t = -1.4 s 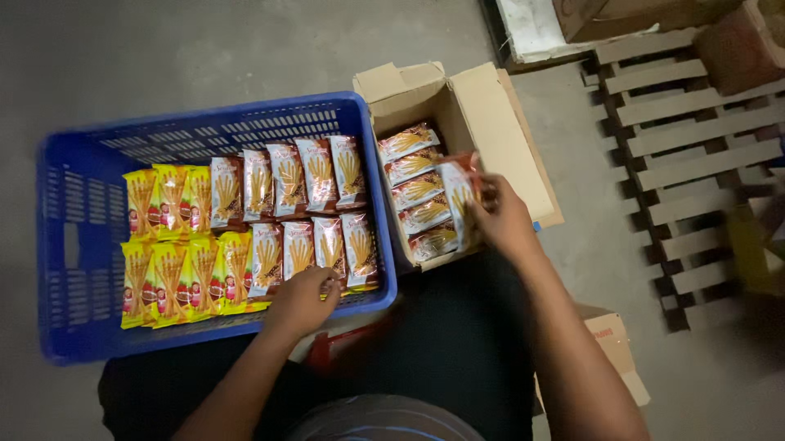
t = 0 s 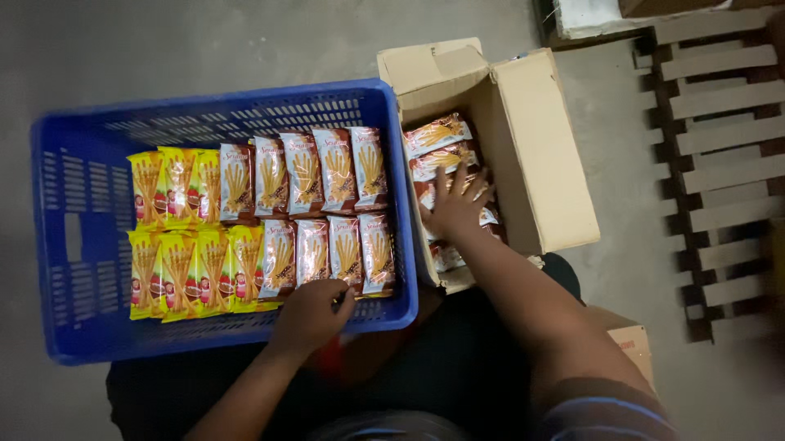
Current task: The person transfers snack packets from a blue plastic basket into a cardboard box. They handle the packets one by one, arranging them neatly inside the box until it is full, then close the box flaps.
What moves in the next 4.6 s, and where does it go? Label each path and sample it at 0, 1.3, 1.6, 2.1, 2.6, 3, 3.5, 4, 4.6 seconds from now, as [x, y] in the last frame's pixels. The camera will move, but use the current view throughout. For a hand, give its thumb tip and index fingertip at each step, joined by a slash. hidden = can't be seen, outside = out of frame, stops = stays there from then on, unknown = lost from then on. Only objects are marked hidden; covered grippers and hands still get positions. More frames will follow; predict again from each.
blue plastic basket: [223, 223] [214, 233] [208, 235] [238, 240] [245, 226] [231, 233] [207, 246] [201, 244] [228, 227]
brown and white snack packet: [237, 183] [237, 183] [237, 183] [237, 183] [237, 174] [227, 176] [306, 243] [408, 297] [470, 170]
left hand: [352, 290]/[347, 303] [350, 294]/[346, 299] [311, 279]/[318, 283] [197, 207]/[202, 220] [240, 199]/[225, 194] [230, 199]/[222, 197] [292, 268]/[281, 253] [390, 328]/[380, 305] [358, 295]/[349, 306]
right hand: [414, 205]/[442, 171] [402, 247]/[427, 214] [396, 251]/[418, 220] [408, 251]/[433, 221] [421, 244]/[442, 214] [407, 245]/[435, 216] [402, 249]/[417, 219] [411, 298]/[427, 260] [484, 184]/[481, 160]

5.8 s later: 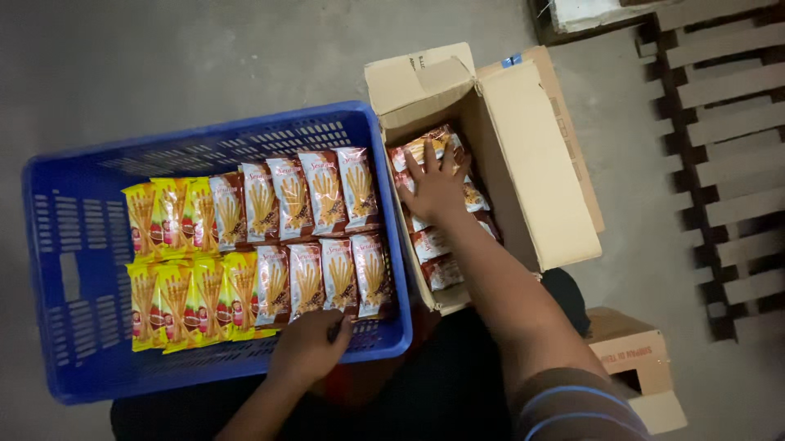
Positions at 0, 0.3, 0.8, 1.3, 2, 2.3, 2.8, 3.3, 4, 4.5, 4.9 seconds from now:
blue plastic basket: [218, 252] [218, 250] [212, 257] [207, 269] [213, 264] [224, 255] [264, 247] [254, 254] [190, 265] [197, 271] [210, 254]
brown and white snack packet: [228, 209] [228, 209] [228, 209] [228, 209] [228, 209] [228, 209] [226, 202] [221, 201] [338, 306] [439, 267] [442, 155]
left hand: [350, 320]/[340, 340] [350, 320]/[342, 334] [351, 318]/[342, 341] [348, 324]/[344, 335] [273, 290]/[277, 282] [217, 254]/[228, 254] [236, 222]/[221, 226] [234, 233]/[225, 230] [346, 329]/[338, 307] [342, 335]/[341, 321] [336, 321]/[331, 331]
right hand: [397, 184]/[406, 150] [398, 181]/[439, 141] [413, 190]/[437, 144] [397, 270]/[419, 235] [388, 279]/[411, 247] [389, 277]/[412, 254] [407, 241]/[428, 217] [405, 266]/[428, 241] [369, 307]/[357, 284] [461, 266]/[464, 242] [472, 171]/[461, 152]

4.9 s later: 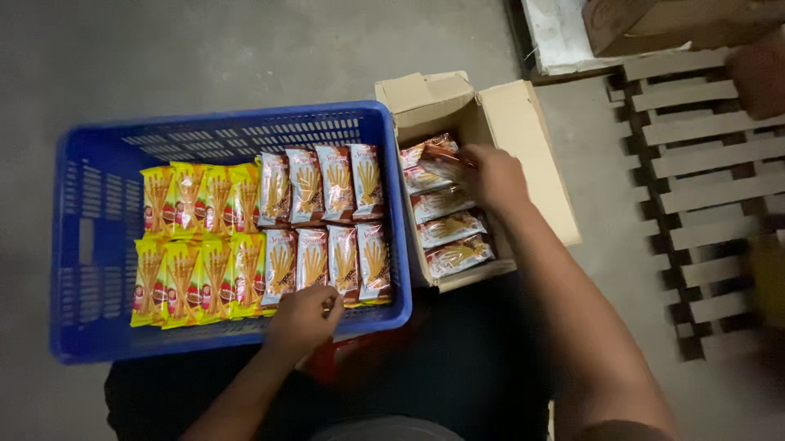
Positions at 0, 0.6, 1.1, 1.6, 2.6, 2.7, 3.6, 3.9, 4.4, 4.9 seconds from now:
blue plastic basket: [231, 230] [232, 230] [230, 230] [229, 229] [232, 229] [236, 231] [236, 225] [244, 231] [218, 248] [222, 240]
brown and white snack packet: [444, 157] [424, 155] [428, 149] [428, 153] [434, 157] stops
brown and white snack packet: [280, 266] [280, 266] [280, 266] [280, 266] [280, 266] [280, 266] [277, 265] [260, 261] [358, 295] [482, 230]
left hand: [342, 300]/[336, 310] [342, 302]/[337, 316] [342, 304]/[331, 318] [343, 301]/[331, 319] [325, 296]/[325, 298] [295, 285]/[300, 285] [275, 276]/[268, 265] [247, 279]/[252, 269] [342, 324]/[336, 299] [323, 307]/[319, 298]
right hand: [468, 174]/[459, 157] [431, 154]/[419, 147] [403, 171]/[417, 144] [405, 171]/[415, 146] [394, 261]/[417, 229] [396, 262]/[417, 231] [392, 265]/[408, 235] [390, 267]/[414, 230] [351, 308]/[366, 272] [484, 241]/[501, 213]

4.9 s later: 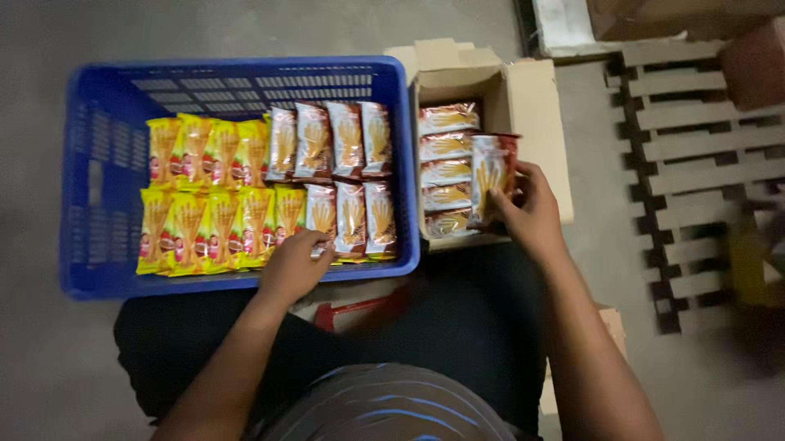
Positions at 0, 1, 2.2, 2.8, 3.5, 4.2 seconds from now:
blue plastic basket: [239, 176] [256, 156] [240, 165] [240, 184] [248, 185] [231, 172]
brown and white snack packet: [492, 180] [447, 226] [455, 214] stops
brown and white snack packet: [281, 145] [281, 145] [281, 145] [281, 145] [287, 142] [337, 200]
left hand: [334, 251]/[329, 244] [339, 246]/[334, 247] [332, 247]/[327, 246] [255, 156]/[261, 165] [282, 159]/[281, 165] [322, 206]/[323, 209]
right hand: [494, 189]/[511, 164] [458, 216]/[453, 212] [396, 211]/[417, 173] [394, 220]/[418, 175] [407, 228]/[433, 181] [395, 209]/[417, 175]

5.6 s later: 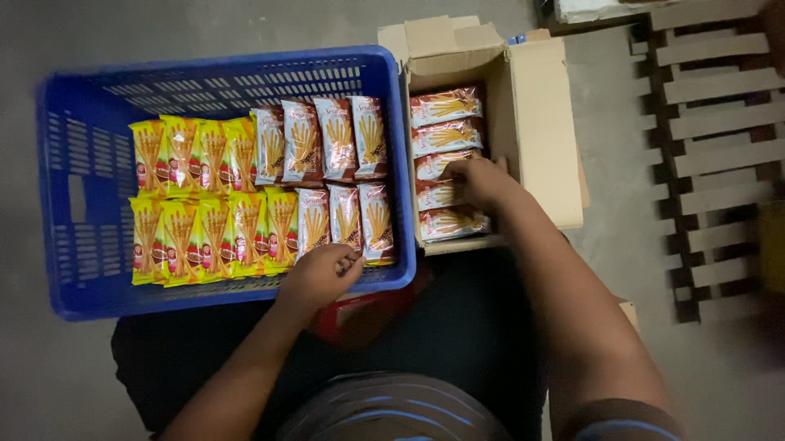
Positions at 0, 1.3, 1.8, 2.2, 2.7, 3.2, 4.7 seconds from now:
blue plastic basket: [226, 181] [224, 181] [224, 183] [217, 186] [225, 196] [224, 200] [204, 194]
brown and white snack packet: [269, 146] [269, 146] [269, 146] [269, 146] [269, 146] [268, 137] [411, 243]
left hand: [360, 264]/[353, 263] [360, 264]/[349, 266] [357, 258]/[349, 268] [346, 253]/[348, 263] [266, 194]/[275, 205] [289, 150]/[278, 160] [379, 286]/[380, 262]
right hand: [458, 200]/[444, 181] [418, 217]/[417, 177] [401, 224]/[419, 194] [400, 221]/[416, 210] [400, 222]/[424, 209] [405, 221]/[429, 206] [406, 246]/[419, 220]

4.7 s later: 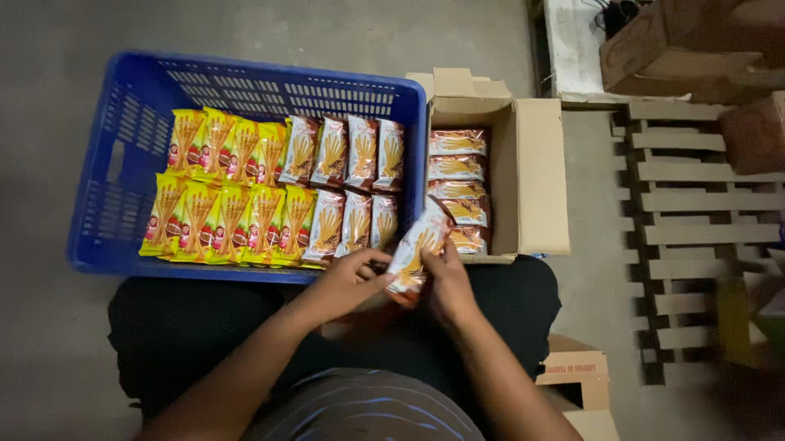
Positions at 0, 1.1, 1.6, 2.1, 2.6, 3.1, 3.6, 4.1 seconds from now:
blue plastic basket: [253, 169] [275, 165] [276, 164] [277, 165] [275, 166] [257, 170] [270, 181] [276, 183]
brown and white snack packet: [418, 250] [453, 192] [453, 191] [455, 194] [459, 189] stops
left hand: [389, 277]/[391, 259] [363, 263]/[359, 265] [364, 263]/[360, 265] [363, 265]/[358, 270] [366, 260]/[360, 265] [363, 260]/[361, 259] [282, 177]/[291, 181] [285, 148]/[283, 156]
right hand: [417, 248]/[428, 230] [459, 190]/[449, 181] [445, 186]/[439, 171] [425, 196]/[430, 170] [445, 180]/[448, 169] [414, 210]/[425, 206] [410, 216]/[428, 213] [418, 222]/[436, 216]

